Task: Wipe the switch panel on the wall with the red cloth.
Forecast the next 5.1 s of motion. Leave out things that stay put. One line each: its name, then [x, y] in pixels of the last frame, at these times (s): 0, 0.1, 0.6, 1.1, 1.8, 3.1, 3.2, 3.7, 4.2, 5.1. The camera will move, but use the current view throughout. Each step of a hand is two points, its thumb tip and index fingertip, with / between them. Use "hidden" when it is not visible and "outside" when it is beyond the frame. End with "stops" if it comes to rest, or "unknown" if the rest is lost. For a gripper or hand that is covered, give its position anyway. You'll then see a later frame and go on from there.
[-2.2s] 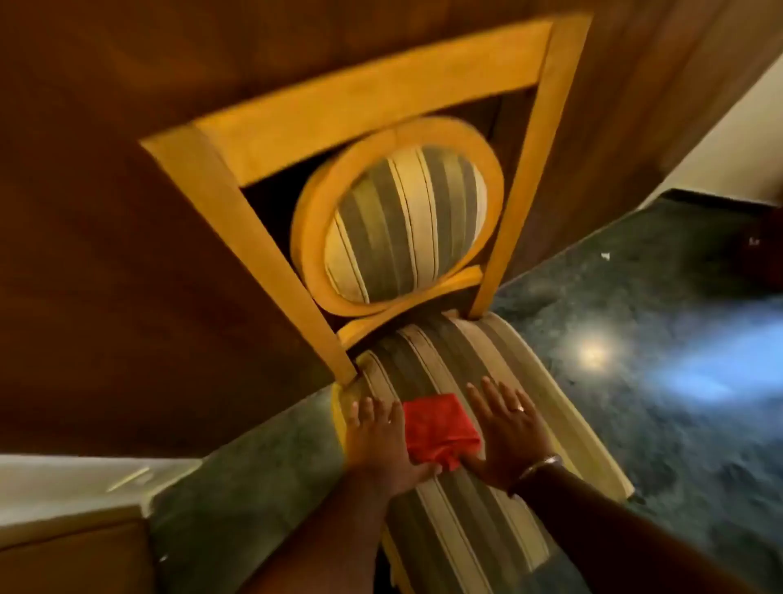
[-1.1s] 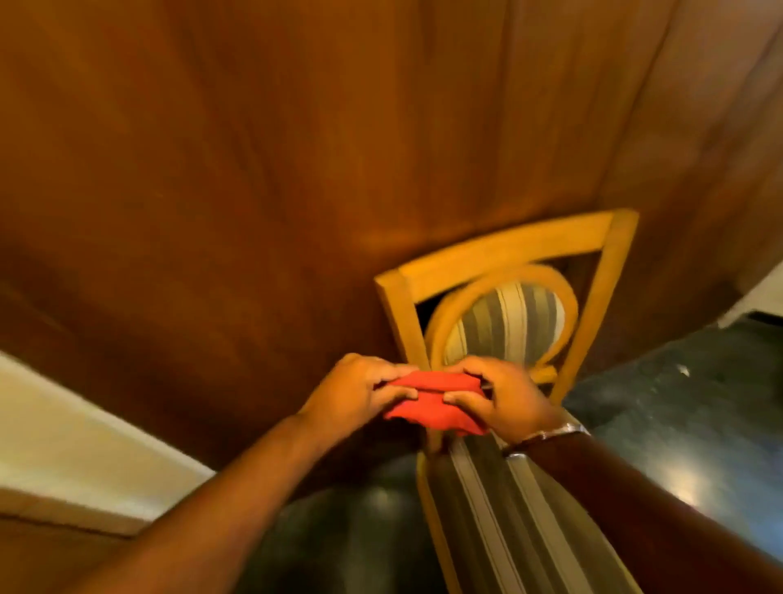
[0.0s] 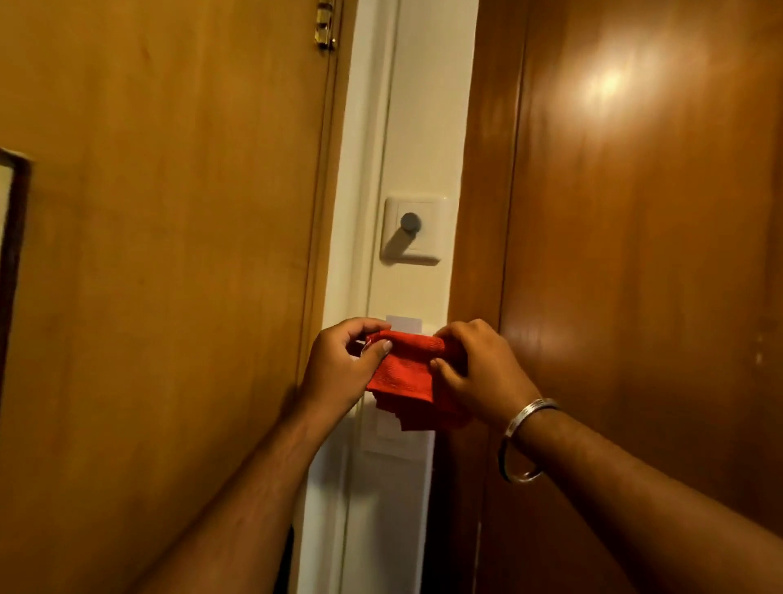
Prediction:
red cloth: [410, 377] [401, 376] [387, 374] [384, 367] [359, 365] [404, 391] [409, 393] [426, 358] [422, 401] [387, 396]
right hand: [432, 362]/[433, 339] [421, 364]/[422, 331] [391, 410]/[392, 357] [405, 394]/[390, 346] [368, 383]/[365, 353] [432, 423]/[410, 374] [437, 416]/[415, 372] [440, 387]/[430, 339] [449, 430]/[427, 383] [406, 411]/[392, 376]

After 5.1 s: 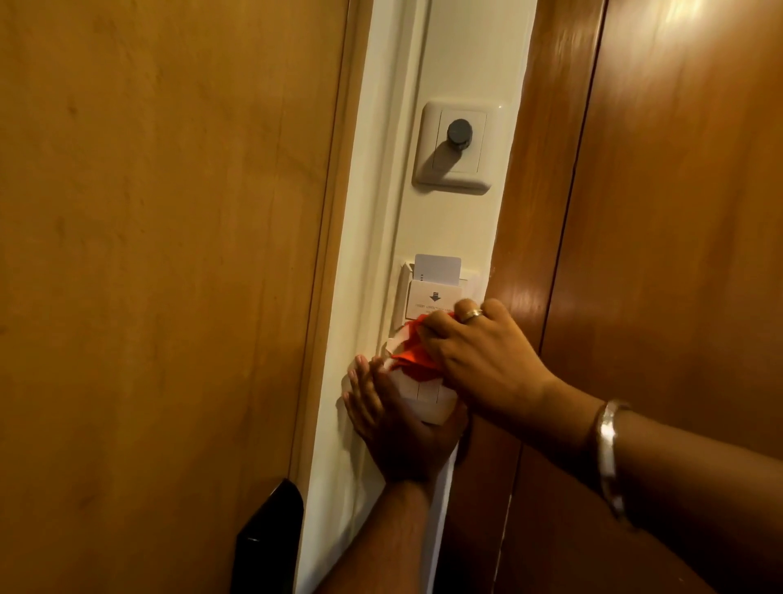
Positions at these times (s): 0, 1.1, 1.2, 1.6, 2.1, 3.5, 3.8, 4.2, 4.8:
red cloth: [417, 349] [391, 314] [376, 327] [376, 325] [382, 320] [410, 332] [398, 340] [401, 344] [442, 326]
right hand: [440, 368]/[424, 327] [425, 336]/[403, 297] [404, 346]/[384, 311] [397, 338]/[393, 314] [407, 330]/[392, 301] [449, 361]/[421, 318] [435, 373]/[409, 331] [429, 369]/[409, 334] [476, 348]/[449, 308]

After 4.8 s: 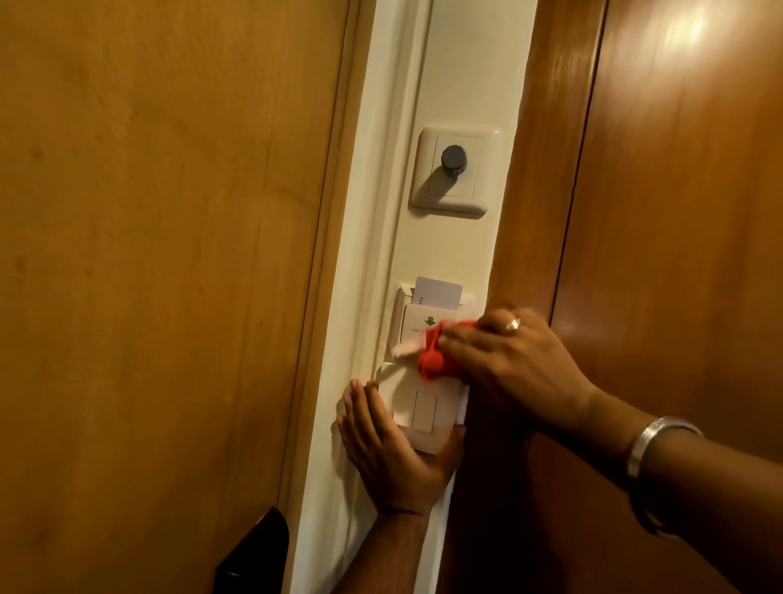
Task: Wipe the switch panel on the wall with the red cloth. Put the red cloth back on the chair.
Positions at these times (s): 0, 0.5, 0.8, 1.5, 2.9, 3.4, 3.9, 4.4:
red cloth: [437, 352] [378, 343] [389, 354] [432, 349] [743, 586] outside outside hidden
left hand: [462, 419]/[371, 380] [459, 419]/[374, 386] [461, 420]/[374, 382] [461, 419]/[370, 382] [719, 489]/[684, 461] outside outside unknown
right hand: [473, 375]/[444, 334] [392, 346]/[385, 326] [410, 362]/[392, 334] [457, 372]/[439, 330] outside outside outside unknown

